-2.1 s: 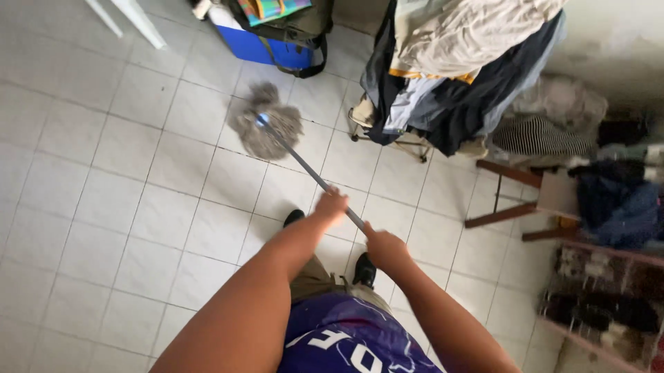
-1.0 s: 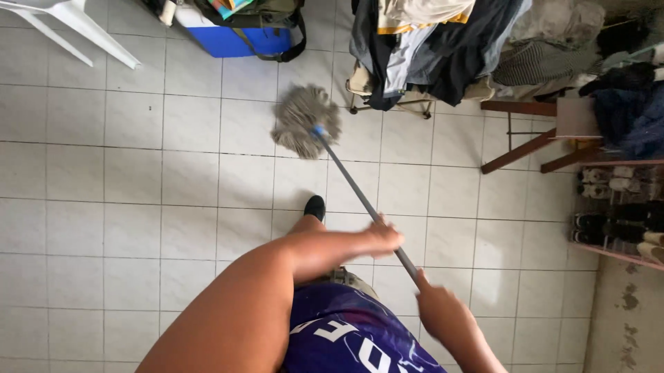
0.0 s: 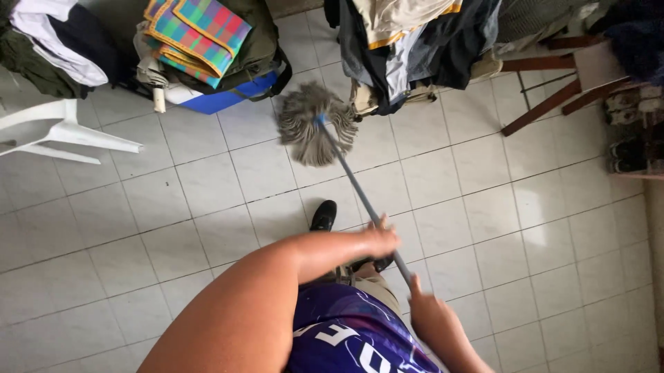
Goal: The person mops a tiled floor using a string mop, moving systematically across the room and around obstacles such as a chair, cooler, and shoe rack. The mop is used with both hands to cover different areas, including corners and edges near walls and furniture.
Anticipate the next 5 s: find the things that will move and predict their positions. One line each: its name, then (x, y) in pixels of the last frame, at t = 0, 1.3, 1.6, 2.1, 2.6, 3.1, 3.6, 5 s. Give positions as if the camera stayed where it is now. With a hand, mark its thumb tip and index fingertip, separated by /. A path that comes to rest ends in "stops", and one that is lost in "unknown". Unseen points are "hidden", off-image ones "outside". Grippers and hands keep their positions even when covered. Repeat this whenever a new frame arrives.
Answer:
string mop with gray handle: (320, 121) (318, 84) (381, 149) (421, 171) (340, 175) (421, 172) (268, 234) (378, 252)
left hand: (384, 244)/(383, 243) (365, 206)/(365, 199) (435, 271)/(432, 269) (464, 279)/(459, 270) (418, 241)/(415, 237) (486, 239)/(484, 231) (379, 236)/(377, 235) (482, 269)/(482, 263)
right hand: (410, 298)/(418, 274) (390, 252)/(391, 229) (471, 331)/(479, 307) (501, 336)/(511, 324) (482, 294)/(482, 294) (586, 289)/(573, 289) (446, 256)/(437, 253) (584, 326)/(570, 318)

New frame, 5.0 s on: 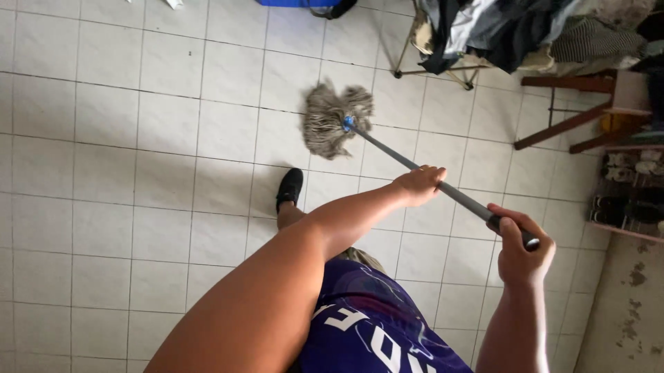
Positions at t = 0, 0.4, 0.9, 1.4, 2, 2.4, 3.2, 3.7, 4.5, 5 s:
string mop with gray handle: (349, 123) (290, 143) (354, 142) (198, 165) (252, 158) (180, 190) (284, 184) (330, 189) (172, 210) (219, 186)
left hand: (434, 186)/(436, 181) (389, 183)/(391, 180) (439, 193)/(432, 194) (309, 189)/(314, 187) (352, 199)/(351, 199) (303, 198)/(309, 192) (387, 213)/(392, 210) (425, 227)/(425, 226) (295, 224)/(300, 220) (324, 228)/(323, 222)
right hand: (505, 216)/(496, 209) (456, 204)/(445, 197) (496, 225)/(487, 215) (352, 195)/(343, 190) (377, 235)/(373, 220) (346, 209)/(340, 201) (449, 242)/(439, 234) (482, 265)/(475, 259) (329, 250)/(328, 244) (337, 274)/(333, 264)

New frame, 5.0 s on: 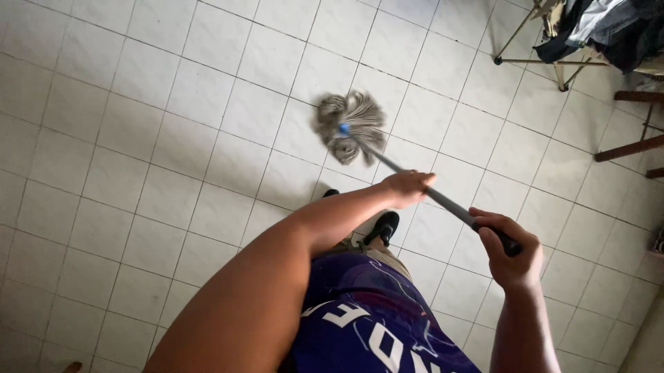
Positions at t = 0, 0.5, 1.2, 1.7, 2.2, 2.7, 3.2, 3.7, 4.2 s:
string mop with gray handle: (344, 130) (335, 123) (336, 139) (361, 152) (349, 147) (285, 130) (322, 130) (261, 110) (331, 98)
left hand: (425, 192)/(425, 186) (422, 193)/(425, 188) (422, 202)/(424, 207) (433, 214)/(437, 222) (445, 219)/(445, 223) (382, 195)/(382, 192) (420, 212)/(420, 205) (363, 173)/(361, 169) (427, 174)/(428, 166)
right hand: (479, 226)/(476, 216) (487, 232)/(481, 225) (500, 235)/(489, 234) (522, 252)/(516, 254) (528, 269)/(525, 271) (434, 221)/(434, 213) (476, 247)/(462, 231) (416, 190)/(399, 181) (503, 199)/(492, 210)

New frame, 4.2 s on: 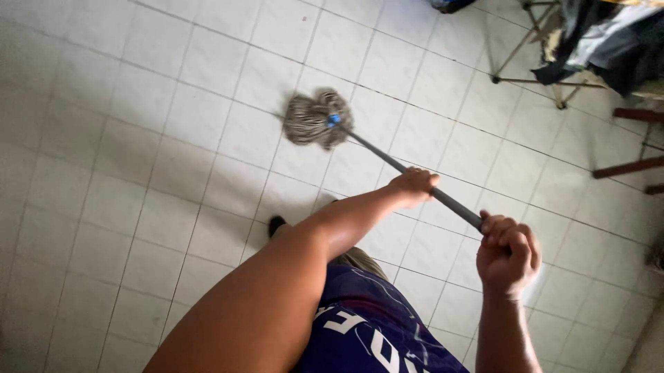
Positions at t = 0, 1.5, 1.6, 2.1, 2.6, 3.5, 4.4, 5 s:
string mop with gray handle: (334, 121) (161, 83) (173, 85) (237, 79) (206, 94) (277, 83) (296, 81) (153, 28)
left hand: (431, 197)/(432, 188) (289, 151)/(287, 143) (302, 154)/(300, 146) (334, 172)/(340, 164) (295, 136)/(293, 134) (327, 124)/(321, 126) (332, 165)/(334, 158) (266, 100)/(264, 99)
right hand: (514, 238)/(502, 248) (302, 171)/(293, 169) (317, 177)/(307, 176) (368, 206)/(358, 209) (321, 156)/(313, 161) (350, 142)/(345, 152) (340, 197)/(331, 198) (285, 112)/(278, 123)

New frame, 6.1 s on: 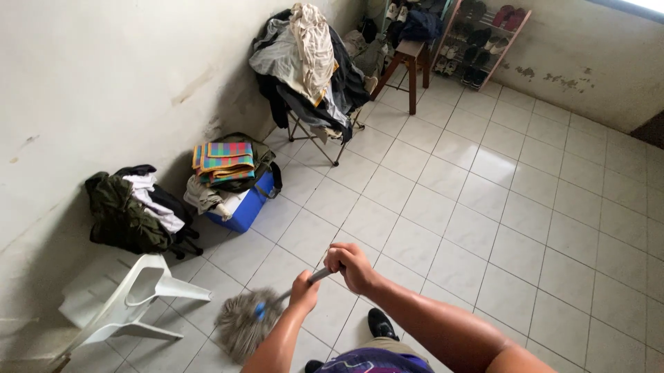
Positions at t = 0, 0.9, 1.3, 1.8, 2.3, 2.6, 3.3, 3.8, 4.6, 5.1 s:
string mop with gray handle: (260, 310) (303, 277) (283, 315) (309, 237) (268, 298) (282, 268) (260, 305) (284, 277) (286, 294) (282, 318)
left hand: (313, 283)/(311, 286) (351, 259)/(345, 264) (362, 274)/(360, 276) (384, 234)/(381, 235) (355, 259)/(356, 258) (367, 238)/(367, 238) (345, 253)/(347, 257) (363, 226)/(362, 226) (365, 243)/(366, 243) (361, 258)/(361, 259)
right hand: (330, 253)/(336, 266) (364, 230)/(362, 239) (391, 234)/(395, 243) (418, 219)/(421, 228) (394, 226)/(396, 232) (397, 211)/(402, 218) (361, 215)/(374, 221) (384, 180)/(395, 183) (393, 198)/(400, 202) (387, 212)/(393, 219)

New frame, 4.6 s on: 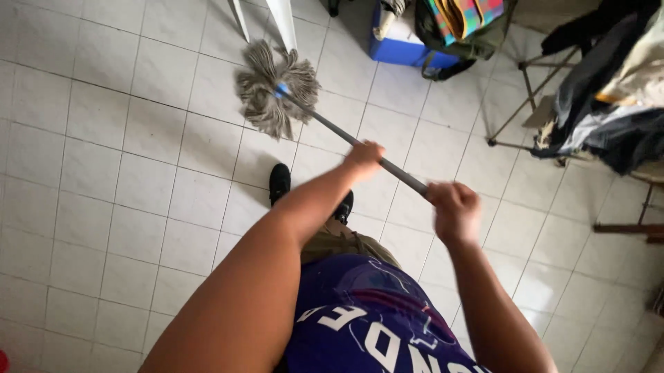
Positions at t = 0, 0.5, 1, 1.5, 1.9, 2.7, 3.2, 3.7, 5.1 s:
string mop with gray handle: (281, 90) (257, 97) (294, 114) (296, 111) (292, 118) (280, 111) (278, 107) (281, 106) (275, 98)
left hand: (378, 159)/(379, 161) (361, 160)/(361, 160) (391, 193)/(386, 193) (378, 189)/(376, 191) (377, 194)/(377, 191) (360, 183)/(362, 182) (346, 188)/(349, 188) (347, 183)/(352, 185) (340, 185)/(346, 184)
right hand: (437, 184)/(434, 195) (416, 181)/(408, 191) (442, 234)/(436, 246) (405, 241)/(405, 254) (411, 239)/(410, 252) (389, 218)/(391, 233) (372, 227)/(373, 235) (377, 216)/(376, 227) (372, 224)/(371, 231)

